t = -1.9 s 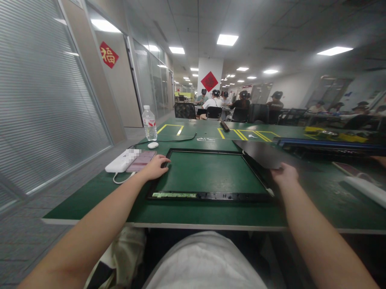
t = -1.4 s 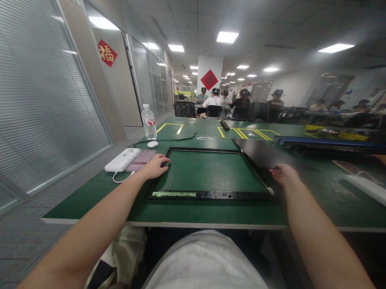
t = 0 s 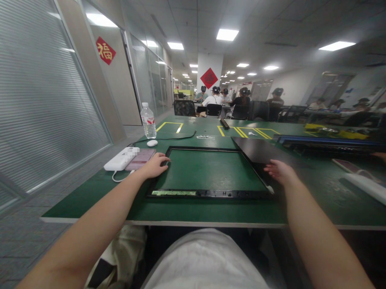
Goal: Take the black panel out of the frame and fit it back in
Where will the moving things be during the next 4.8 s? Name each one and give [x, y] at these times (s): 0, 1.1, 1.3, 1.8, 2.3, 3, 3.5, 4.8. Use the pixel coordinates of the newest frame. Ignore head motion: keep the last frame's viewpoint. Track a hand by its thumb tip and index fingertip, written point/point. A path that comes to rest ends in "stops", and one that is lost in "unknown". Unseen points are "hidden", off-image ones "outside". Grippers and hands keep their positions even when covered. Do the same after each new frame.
black flat panel: [268, 153] [268, 147] [248, 145] [221, 152] [210, 153] [202, 156] [202, 156] [207, 164]
left hand: [169, 167]/[171, 163] [169, 167]/[171, 162] [170, 161]/[170, 156] [166, 150]/[167, 150] [168, 153]/[170, 148] [164, 150]/[165, 146] [164, 150]/[164, 145] [173, 159]/[171, 154]
right hand: [269, 162]/[266, 164] [280, 155]/[283, 152] [279, 153]/[280, 150] unknown

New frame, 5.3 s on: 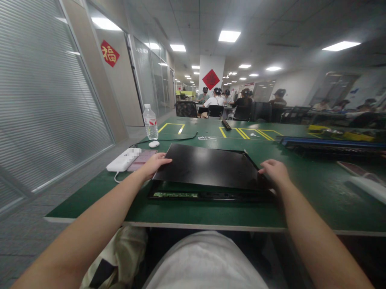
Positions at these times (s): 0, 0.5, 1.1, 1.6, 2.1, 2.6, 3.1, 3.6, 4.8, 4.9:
left hand: [175, 161]/[173, 158] [176, 162]/[174, 159] [176, 162]/[175, 160] [177, 162]/[175, 160] [177, 163]/[175, 158] [176, 161]/[175, 155] [176, 164]/[173, 160] [175, 169]/[172, 165] [175, 174]/[176, 162] [174, 178]/[178, 164]

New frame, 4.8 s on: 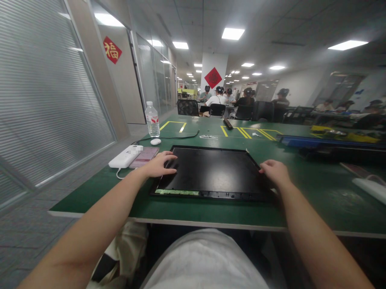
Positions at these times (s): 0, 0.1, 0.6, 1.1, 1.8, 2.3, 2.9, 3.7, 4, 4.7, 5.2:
left hand: [176, 172]/[178, 160] [175, 175]/[179, 162] [170, 187]/[181, 164] [167, 189]/[184, 165] [174, 181]/[182, 165] [167, 164]/[172, 161] [167, 165]/[173, 161] [174, 167]/[174, 158] [169, 161]/[167, 163] [169, 163]/[167, 166] [166, 162]/[171, 161]
right hand: [262, 166]/[260, 169] [262, 166]/[260, 168] [260, 169]/[256, 166] [262, 173]/[255, 168] stops

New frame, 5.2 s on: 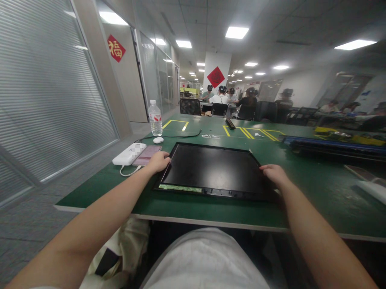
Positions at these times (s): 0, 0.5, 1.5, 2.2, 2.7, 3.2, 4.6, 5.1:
black flat panel: [213, 166] [215, 165] [214, 165] [213, 164] [212, 164] [214, 160] hidden [277, 156]
left hand: [169, 160]/[173, 160] [174, 159]/[173, 151] [176, 158]/[173, 151] [181, 159]/[179, 152] [178, 158]/[178, 150] [179, 155]/[180, 143] [171, 160]/[173, 153] [171, 164]/[176, 157]
right hand: [265, 175]/[259, 170] [266, 175]/[260, 170] [265, 175]/[259, 170] [265, 174]/[258, 169] [263, 174]/[258, 170] [260, 164]/[259, 164] unknown

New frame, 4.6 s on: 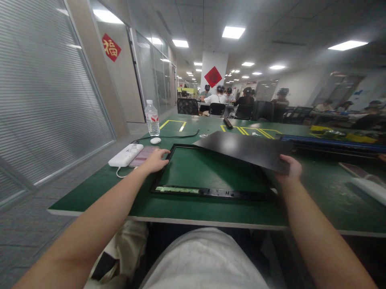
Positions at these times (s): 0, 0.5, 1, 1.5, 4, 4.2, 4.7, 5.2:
black flat panel: hidden [274, 155] [273, 156] [273, 155] [223, 152] [217, 152] [209, 153] [207, 156]
left hand: [168, 161]/[170, 153] [168, 165]/[173, 158] [165, 165]/[174, 158] [166, 165]/[174, 159] [173, 149]/[176, 146] [170, 149]/[173, 144] [165, 146]/[168, 139] [166, 152]/[165, 145]

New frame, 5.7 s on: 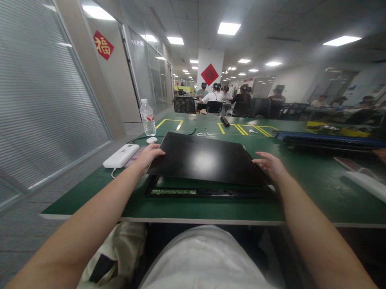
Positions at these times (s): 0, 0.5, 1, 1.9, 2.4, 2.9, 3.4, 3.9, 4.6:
black flat panel: [204, 157] [205, 161] [205, 162] [207, 163] [207, 163] [207, 163] [206, 163] [207, 166] [206, 167]
left hand: [166, 153]/[162, 148] [168, 157]/[164, 152] [169, 159]/[165, 154] [172, 161]/[167, 155] [172, 161]/[168, 156] [173, 159]/[169, 154] [172, 156]/[168, 152] [170, 163]/[167, 160] [170, 165]/[167, 164]
right hand: [260, 156]/[257, 154] [259, 156]/[256, 156] [258, 156]/[256, 157] [256, 159]/[254, 161] [255, 162]/[254, 162] stops

